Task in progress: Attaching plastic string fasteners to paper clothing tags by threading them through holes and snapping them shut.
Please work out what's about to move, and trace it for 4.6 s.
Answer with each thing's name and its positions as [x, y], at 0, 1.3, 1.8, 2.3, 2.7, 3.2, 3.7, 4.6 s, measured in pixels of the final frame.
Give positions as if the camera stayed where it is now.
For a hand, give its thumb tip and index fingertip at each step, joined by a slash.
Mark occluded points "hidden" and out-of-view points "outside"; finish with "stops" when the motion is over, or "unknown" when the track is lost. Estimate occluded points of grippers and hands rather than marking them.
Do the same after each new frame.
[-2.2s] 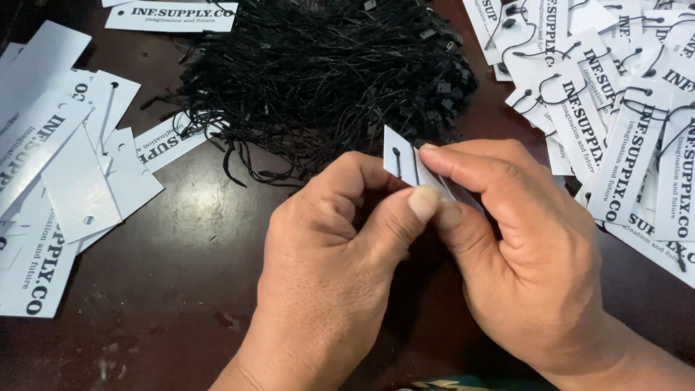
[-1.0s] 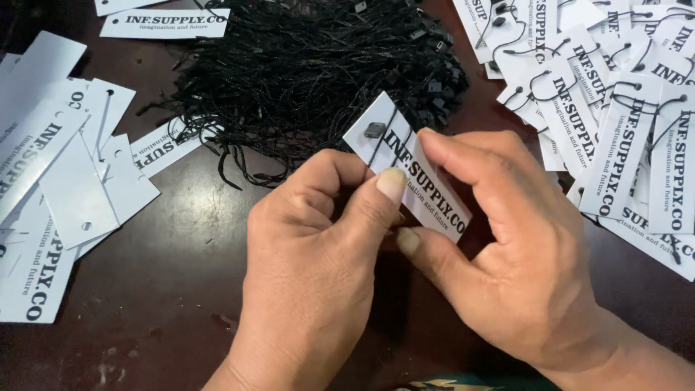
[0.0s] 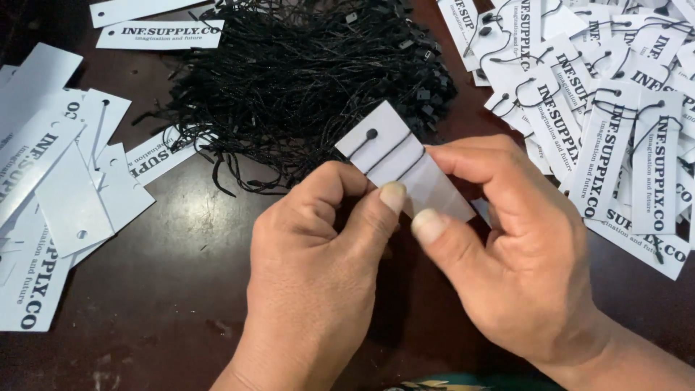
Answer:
white paper tag with black string: [404, 171] [396, 173] [428, 201] [431, 192] [411, 189] [430, 187] [620, 147] hidden
left hand: [394, 190]/[389, 220] [404, 192]/[405, 206] [414, 209]/[409, 225] [414, 209]/[407, 228] [391, 186]/[396, 222] [406, 186]/[406, 222] [397, 212]/[406, 219] [400, 213]/[408, 220]
right hand: [425, 216]/[430, 155] [441, 196]/[449, 156] [438, 195]/[444, 198] [442, 187]/[445, 195] [471, 166]/[438, 175] [445, 182]/[451, 175] [653, 135]/outside unknown

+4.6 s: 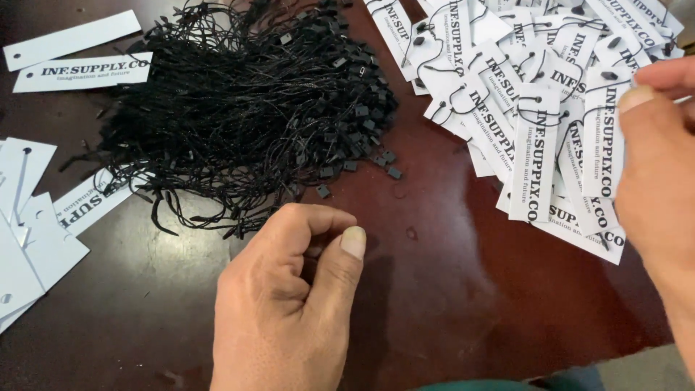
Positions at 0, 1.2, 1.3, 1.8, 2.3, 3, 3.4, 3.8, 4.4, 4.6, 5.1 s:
black string fastener: hidden [371, 175] [370, 179] [367, 182] [367, 185] [406, 170] [415, 159] [360, 174] [376, 162] [389, 175] [410, 147]
left hand: [349, 235]/[359, 239] [329, 218]/[326, 226] [328, 217]/[327, 227] [330, 219]/[328, 227] [332, 219]/[329, 227] [375, 162]/[370, 165] [387, 170]/[395, 174] [324, 133]/[320, 141] [332, 154]/[336, 157] [366, 159]/[354, 168] [313, 130]/[311, 143]

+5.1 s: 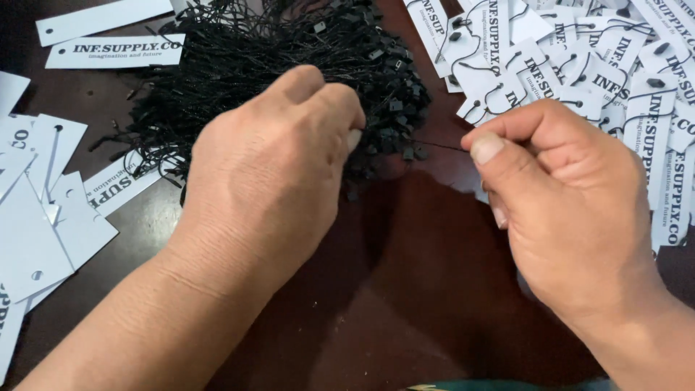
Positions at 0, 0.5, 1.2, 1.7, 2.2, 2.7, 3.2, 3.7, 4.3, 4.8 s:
white paper tag: [12, 174] [12, 174] [12, 174] [12, 174] outside [128, 168] [345, 189] [375, 248] [371, 270] [376, 271]
black string fastener: [443, 146] [440, 170] [414, 174] [378, 179] [371, 198] [376, 197] [403, 182] [398, 176] [394, 186] [393, 186]
left hand: [347, 123]/[344, 135] [338, 153]/[337, 170] [405, 177]/[392, 179] [348, 184]/[363, 165] [9, 160]/outside [114, 140]/[99, 125] [353, 178]/[351, 166] [383, 196]/[388, 174] [385, 204]/[399, 184] [381, 205]/[392, 175]
right hand: [482, 141]/[470, 151] [473, 179]/[478, 139] [417, 170]/[379, 168] [389, 210]/[374, 207] [381, 202]/[374, 192] [387, 199]/[377, 196] [401, 177]/[408, 178] [402, 172]/[412, 179] [393, 184]/[406, 189] [400, 180]/[407, 189]

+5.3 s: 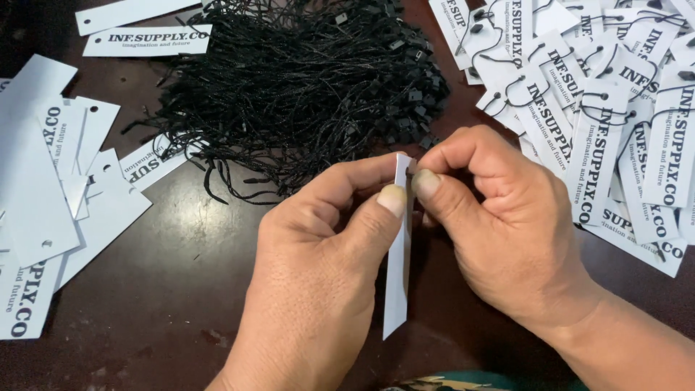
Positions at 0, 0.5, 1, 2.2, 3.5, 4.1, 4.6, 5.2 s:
white paper tag: [399, 245] [457, 268] [444, 250] [431, 199] [424, 129] [454, 157] [452, 149] [441, 173]
black string fastener: [412, 174] [409, 176] [395, 178] [381, 217] [404, 174] [402, 162] [417, 153] [435, 182]
left hand: [399, 192]/[414, 162] [403, 184]/[411, 185] [370, 176]/[367, 192] [361, 264]/[343, 254] [400, 258]/[399, 279] [372, 238]/[378, 231] [397, 188]/[402, 155] [404, 205]/[406, 185]
right hand: [420, 174]/[424, 185] [419, 183]/[416, 190] [424, 204]/[409, 187] [462, 165]/[484, 125] [447, 165]/[449, 119] [484, 146]/[481, 130] [466, 160]/[457, 149] [453, 181]/[438, 164]

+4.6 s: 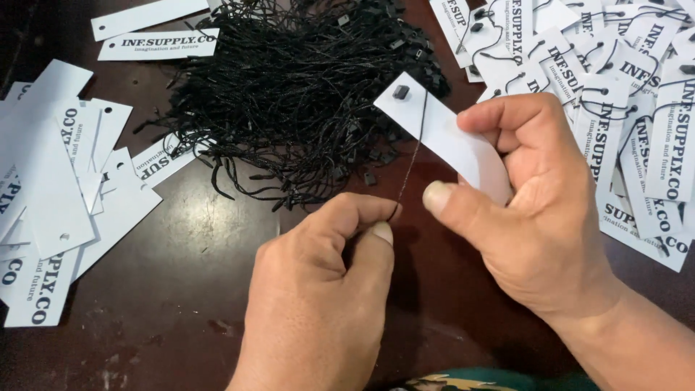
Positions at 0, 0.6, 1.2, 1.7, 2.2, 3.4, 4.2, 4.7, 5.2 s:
white paper tag: [447, 138] [438, 162] [399, 173] [412, 178] [421, 177] [429, 161] [409, 179] [404, 189] [407, 162]
black string fastener: [417, 147] [436, 174] [382, 165] [399, 174] [399, 162] [420, 155] [400, 177] [391, 186] [407, 164]
left hand: [397, 179]/[403, 148] [405, 197]/[407, 179] [407, 192]/[415, 196] [422, 207]/[427, 215] [414, 205]/[420, 231] [415, 211]/[412, 212] [421, 226]/[424, 205] [420, 213]/[415, 206] [425, 222]/[425, 198]
right hand: [466, 153]/[457, 143] [453, 174]/[438, 158] [422, 210]/[393, 150] [459, 169]/[434, 172] [469, 173]/[442, 201] [441, 181]/[423, 169] [445, 188]/[417, 183] [431, 192]/[419, 176] [439, 184]/[423, 169]

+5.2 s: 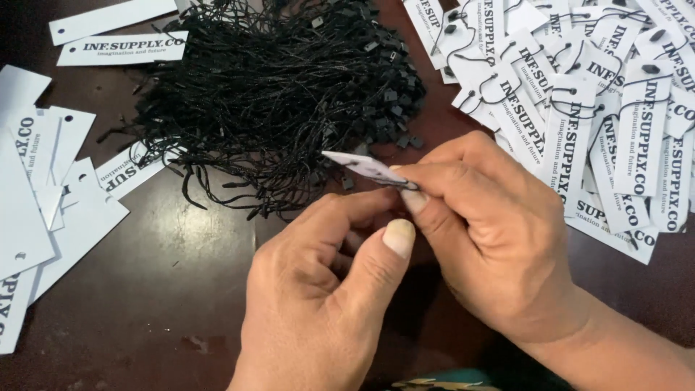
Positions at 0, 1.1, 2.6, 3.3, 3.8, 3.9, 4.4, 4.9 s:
white paper tag: [375, 169] [631, 119] [603, 112] stops
black string fastener: [375, 172] [626, 86] [599, 95] stops
black string fastener: hidden [347, 180] [347, 180] [347, 180] [346, 182] [344, 182] [347, 179] [365, 187]
left hand: [399, 228]/[401, 202] [397, 238]/[405, 207] [105, 230]/[56, 222] [128, 229]/[79, 186] [315, 213]/[307, 186] [311, 213]/[305, 190] [314, 214]/[305, 194] [315, 212]/[312, 190]
right hand: [413, 189]/[397, 173] [642, 106]/[657, 98] [405, 180]/[388, 149] [369, 208]/[362, 167] [374, 198]/[356, 177] [373, 201]/[352, 178] [367, 207]/[359, 178] [393, 184]/[407, 200]

